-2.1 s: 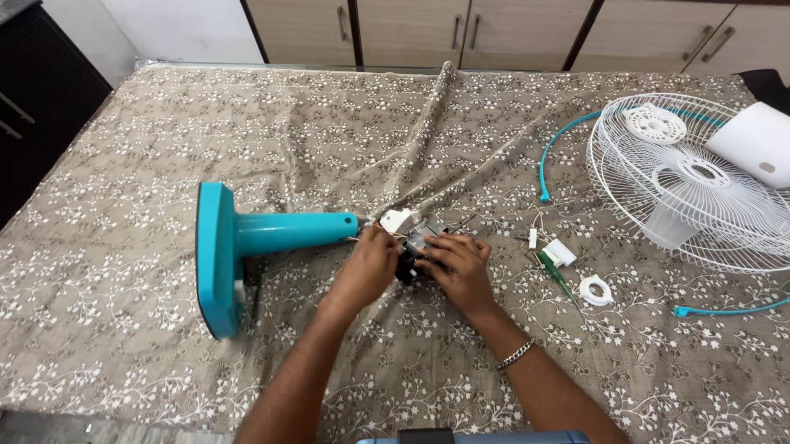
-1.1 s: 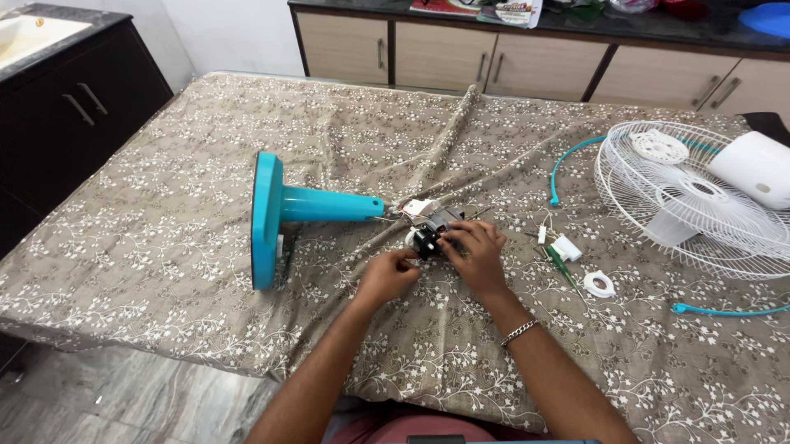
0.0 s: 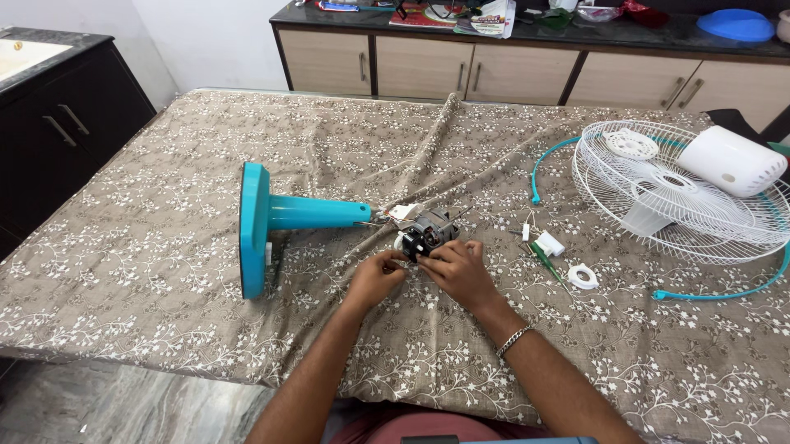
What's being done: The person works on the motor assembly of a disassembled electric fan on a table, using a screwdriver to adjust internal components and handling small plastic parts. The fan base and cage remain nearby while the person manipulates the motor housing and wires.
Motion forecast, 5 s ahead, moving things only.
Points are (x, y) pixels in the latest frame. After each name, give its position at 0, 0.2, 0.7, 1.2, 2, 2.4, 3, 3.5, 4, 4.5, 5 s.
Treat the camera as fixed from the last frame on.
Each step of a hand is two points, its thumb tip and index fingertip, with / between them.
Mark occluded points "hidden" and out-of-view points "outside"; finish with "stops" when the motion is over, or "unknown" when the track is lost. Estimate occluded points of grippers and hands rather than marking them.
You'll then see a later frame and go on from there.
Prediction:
left hand: (403, 275)/(405, 261) (404, 272)/(405, 258) (396, 262)/(396, 240) (399, 261)/(405, 243) (395, 253)/(401, 239) (392, 251)/(398, 235) (403, 261)/(413, 247) (401, 251)/(399, 237) (422, 240)/(407, 215) (439, 257)/(429, 223) (414, 266)/(412, 228)
right hand: (423, 272)/(423, 261) (422, 270)/(423, 259) (429, 246)/(431, 239) (422, 248)/(423, 242) (419, 244)/(424, 235) (422, 245)/(425, 236) (419, 245)/(420, 232) (421, 243)/(421, 233) (432, 237)/(425, 236) (478, 227)/(476, 231) (555, 211)/(558, 210)

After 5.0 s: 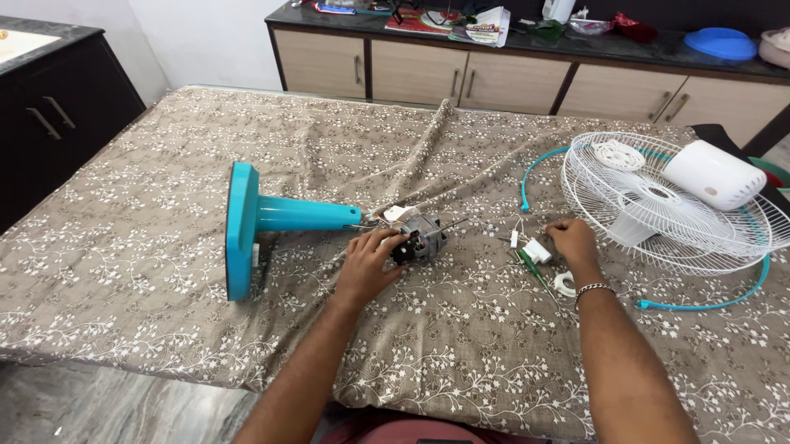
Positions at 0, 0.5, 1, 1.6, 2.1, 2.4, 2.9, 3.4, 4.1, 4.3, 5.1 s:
green-handled screwdriver: (532, 268) (532, 268) (528, 259) (529, 249) (434, 237) (425, 243) stops
left hand: (403, 273)/(404, 235) (405, 268)/(405, 236) (408, 269)/(404, 236) (408, 268)/(404, 235) (408, 267)/(403, 235) (407, 266)/(401, 238) (404, 270)/(400, 239) (405, 271)/(401, 239) (402, 269)/(400, 241) (397, 254)/(400, 237) (400, 257)/(400, 236)
right hand: (545, 227)/(547, 227) (525, 219)/(532, 222) (530, 272)/(543, 268) (528, 264)/(533, 265) (424, 244)/(429, 243) (416, 245)/(419, 236) (414, 249)/(414, 243) (413, 245)/(417, 245) (414, 244)/(414, 238) (413, 246)/(415, 242) (413, 245)/(417, 246)

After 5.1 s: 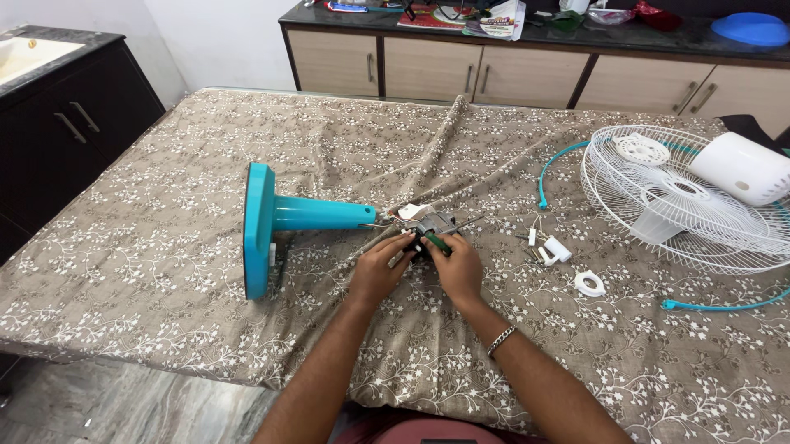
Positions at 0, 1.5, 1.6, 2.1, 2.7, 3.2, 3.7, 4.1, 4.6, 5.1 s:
green-handled screwdriver: (437, 242) (448, 255) (447, 254) (438, 250) (428, 246) (427, 245) (431, 248) (444, 259) (451, 254) (444, 258)
right hand: (426, 244)/(430, 245) (435, 257)/(439, 244) (434, 257)/(446, 241) (428, 268)/(424, 256) (436, 271)/(432, 250) (439, 269)/(430, 249) (427, 272)/(422, 256) (435, 266)/(439, 245) (442, 264)/(448, 251) (436, 265)/(443, 253)

